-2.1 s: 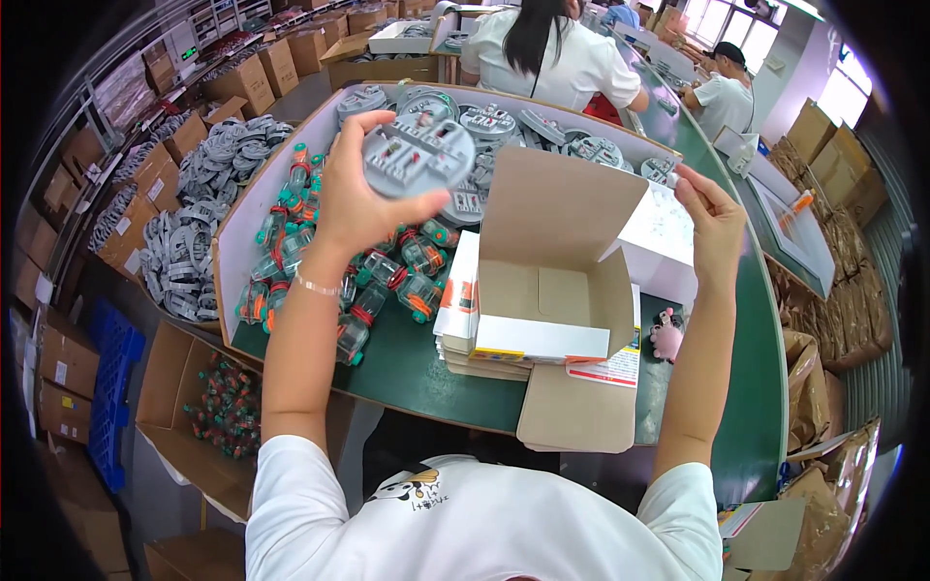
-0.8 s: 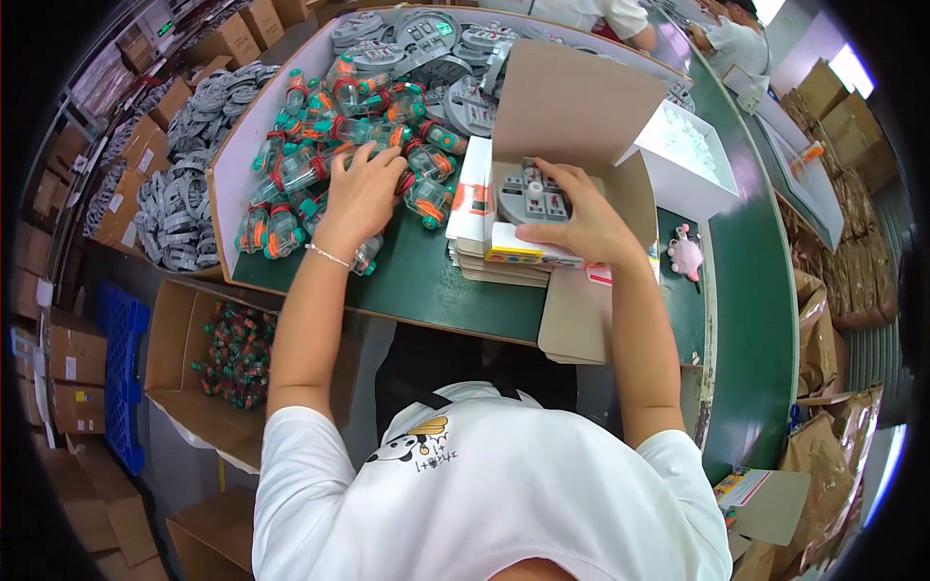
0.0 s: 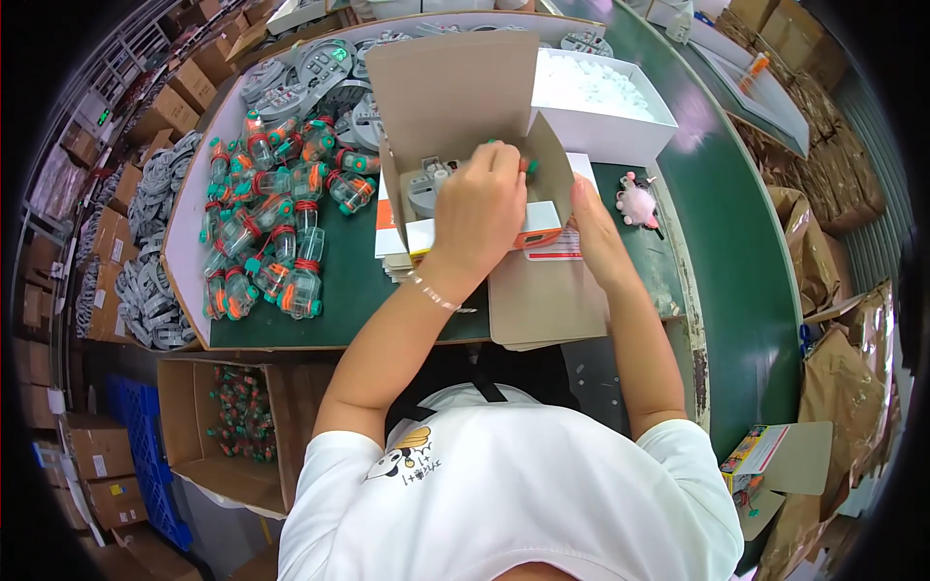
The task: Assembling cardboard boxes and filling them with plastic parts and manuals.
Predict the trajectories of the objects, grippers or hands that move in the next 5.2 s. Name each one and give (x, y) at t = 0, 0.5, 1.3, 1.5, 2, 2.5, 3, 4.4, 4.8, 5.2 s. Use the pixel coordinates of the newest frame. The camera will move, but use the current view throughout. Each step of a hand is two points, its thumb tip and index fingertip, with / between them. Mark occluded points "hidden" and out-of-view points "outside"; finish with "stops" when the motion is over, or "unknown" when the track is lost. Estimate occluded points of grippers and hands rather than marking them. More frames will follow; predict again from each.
printed cardboard box: (468, 157) (474, 161) (760, 282) (753, 302) stops
printed cardboard box: hidden hidden (506, 221) (504, 218) (467, 194) (496, 177) (497, 197) (486, 178) (470, 132) (475, 175)
clear toy part with teal and orange ends: (509, 164) (509, 173) (758, 313) (757, 316) (751, 339) stops
left hand: (523, 182)/(515, 161) (538, 227)/(520, 193) (416, 219)/(385, 200) (419, 217)/(382, 190) (394, 220)/(384, 175) (427, 205)/(371, 144) (468, 241)/(459, 167) (461, 270)/(450, 150) (458, 241)/(382, 165) (449, 264)/(441, 237)
right hand: (572, 183)/(558, 168) (539, 194)/(537, 205) (765, 324)/(771, 333) (777, 291)/(799, 305) (505, 152)/(510, 153) (573, 195)/(590, 172) (573, 220)/(579, 147) (517, 170)/(534, 162) (530, 229)/(499, 192) (518, 237)/(503, 222)

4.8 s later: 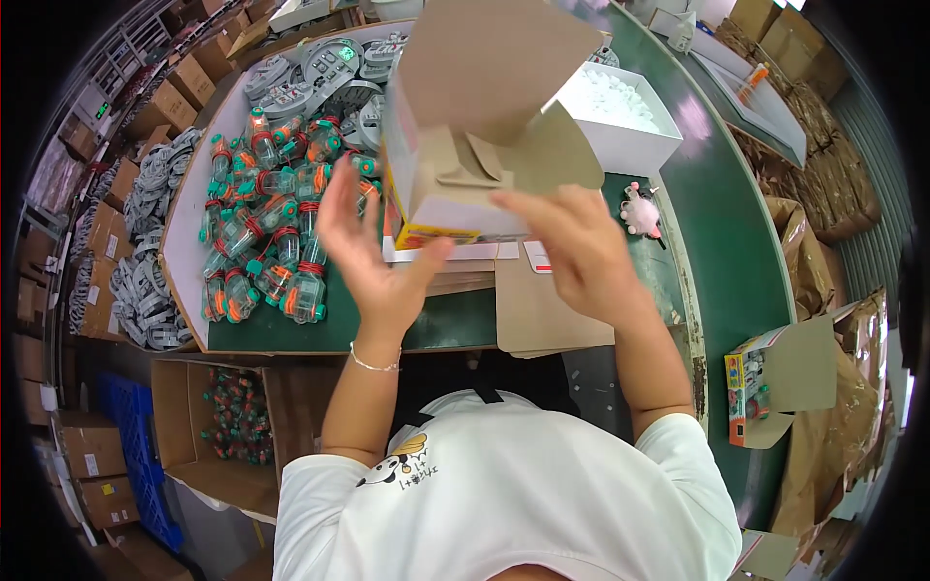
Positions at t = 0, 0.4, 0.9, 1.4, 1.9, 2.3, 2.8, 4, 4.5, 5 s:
printed cardboard box: (480, 138) (481, 182) (480, 180) (488, 180) (484, 178) (489, 182) (489, 176) (480, 166) stops
gray plastic disc: hidden hidden hidden hidden hidden hidden hidden (337, 82) (353, 100) (426, 183)
small white plastic cap: hidden hidden hidden hidden hidden hidden hidden hidden (542, 48) (438, 181)
left hand: (471, 251)/(395, 170) (457, 272)/(450, 244) (463, 278)/(453, 236) (469, 275)/(459, 227) (467, 277)/(458, 242) (469, 277)/(449, 268) (469, 277)/(439, 259) (364, 86)/(324, 84) (396, 154)/(305, 44) (478, 236)/(430, 129)
right hand: (543, 240)/(515, 203) (528, 247)/(513, 232) (511, 265)/(505, 232) (468, 230)/(509, 252) (481, 247)/(512, 251) (540, 264)/(540, 264) (551, 258)/(555, 257) (591, 108)/(590, 100) (560, 69)/(563, 54) (442, 251)/(471, 133)

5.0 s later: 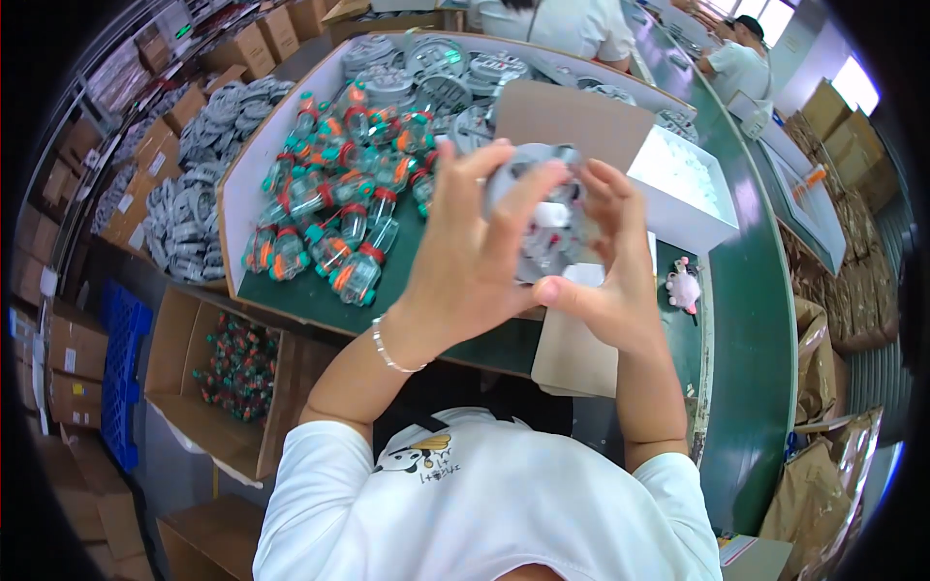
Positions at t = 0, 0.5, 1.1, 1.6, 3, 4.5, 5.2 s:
printed cardboard box: (574, 196) (574, 196) (574, 196) (569, 206) (783, 407) stops
printed cardboard box: hidden hidden hidden hidden (546, 242) (565, 236) (566, 241)
gray plastic disc: (541, 214) (525, 242) (544, 243) (544, 243) hidden hidden hidden
clear toy part with teal and orange ends: (359, 273) (368, 235) (635, 243) (763, 433) stops
small white plastic cap: (551, 215) (522, 235) (527, 238) (531, 241) hidden hidden hidden
left hand: (553, 270)/(560, 169) (398, 241)/(381, 218) (542, 255)/(540, 211) (601, 311)/(594, 278) (469, 213)/(458, 186) (519, 261)/(527, 195) (535, 252)/(549, 195)
right hand: (530, 275)/(579, 179) (517, 286)/(537, 201) (665, 251)/(682, 236) (614, 268)/(609, 263) (583, 231)/(591, 220) (629, 262)/(635, 207) (584, 223)/(603, 213)

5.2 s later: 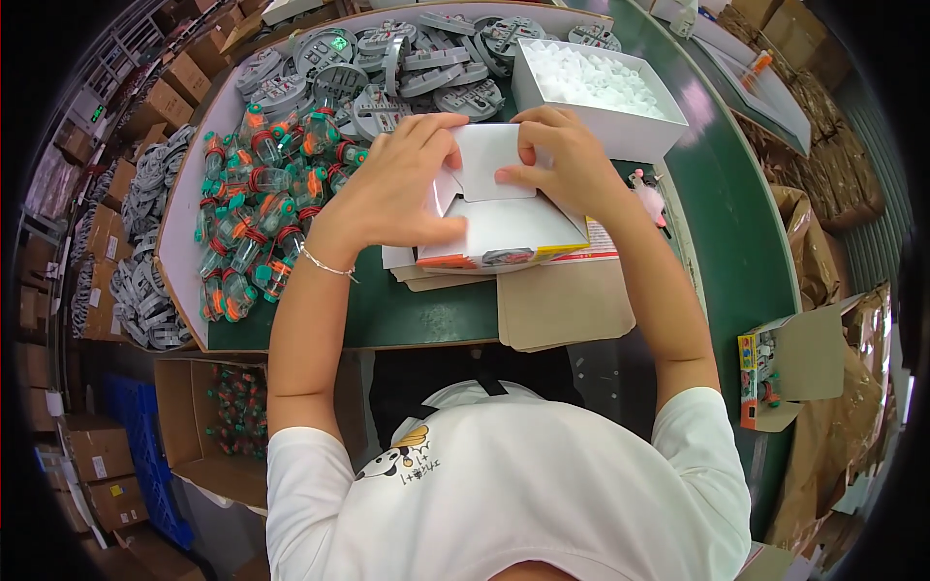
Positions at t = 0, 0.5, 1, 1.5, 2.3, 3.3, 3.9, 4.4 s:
printed cardboard box: (497, 200) (506, 185) (483, 148) (483, 163) (488, 162) (475, 166) stops
gray plastic disc: hidden hidden hidden hidden hidden (329, 93) (291, 178) (420, 217)
small white plastic cap: hidden hidden hidden hidden hidden hidden (580, 35) (429, 237)
left hand: (456, 228)/(454, 160) (491, 261)/(485, 112) (463, 243)/(390, 184) (468, 259)/(458, 245) (451, 248)/(432, 224) (326, 87)/(311, 86) (237, 217)/(236, 192) (378, 251)/(358, 216)
right hand: (505, 178)/(526, 160) (550, 168)/(553, 148) (529, 225)/(497, 192) (547, 248)/(536, 232) (486, 260)/(493, 254) (594, 103)/(596, 97) (584, 52)/(587, 38) (456, 266)/(452, 240)

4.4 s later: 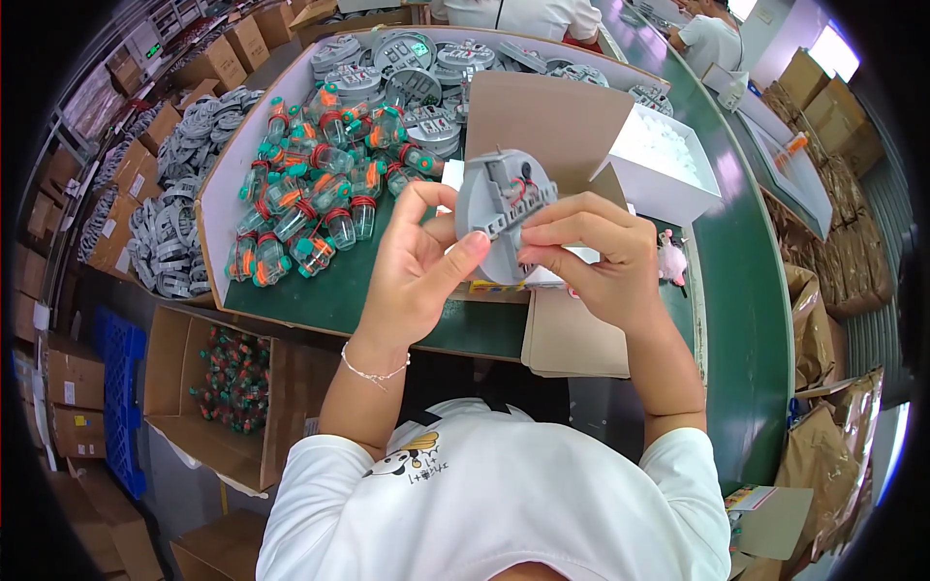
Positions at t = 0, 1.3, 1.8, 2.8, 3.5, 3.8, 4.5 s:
printed cardboard box: (545, 182) (545, 182) (543, 197) (598, 214) (771, 368) stops
printed cardboard box: hidden hidden hidden (520, 244) (540, 240) (541, 248) (547, 233)
gray plastic disc: (506, 216) (505, 231) (505, 231) (572, 237) (751, 355) stops
clear toy part with teal and orange ends: hidden (591, 199) (576, 227) (603, 243) (753, 389) stops
left hand: (474, 233)/(457, 201) (480, 138)/(473, 133) (524, 298)/(529, 280) (445, 214)/(429, 195) (456, 222)/(443, 193) (453, 252)/(454, 181) (479, 240)/(455, 189)
right hand: (529, 264)/(534, 240) (520, 221)/(557, 196) (549, 241)/(568, 225) (651, 292)/(645, 304) (763, 401)/(775, 412) (636, 249)/(639, 229) (607, 266)/(642, 221)

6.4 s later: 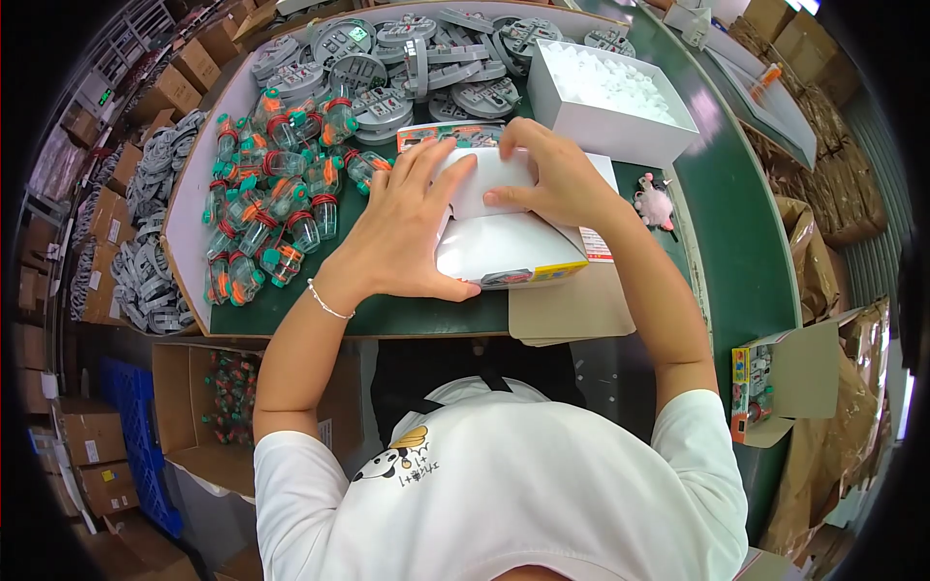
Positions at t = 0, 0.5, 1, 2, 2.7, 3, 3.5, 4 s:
printed cardboard box: (497, 215) (496, 217) (498, 216) (487, 173) (488, 166) (488, 162) stops
left hand: (463, 284)/(467, 172) (461, 283)/(475, 169) (470, 288)/(468, 165) (459, 261)/(435, 217) (459, 261)/(447, 255) (459, 261)/(447, 254) (467, 260)/(451, 251) (397, 150)/(364, 109)
right hand: (493, 200)/(502, 172) (491, 206)/(482, 144) (480, 191)/(488, 152) (526, 246)/(493, 213) (515, 238)/(501, 226) (492, 203)/(479, 193) (553, 250)/(551, 248) (618, 85)/(616, 77)

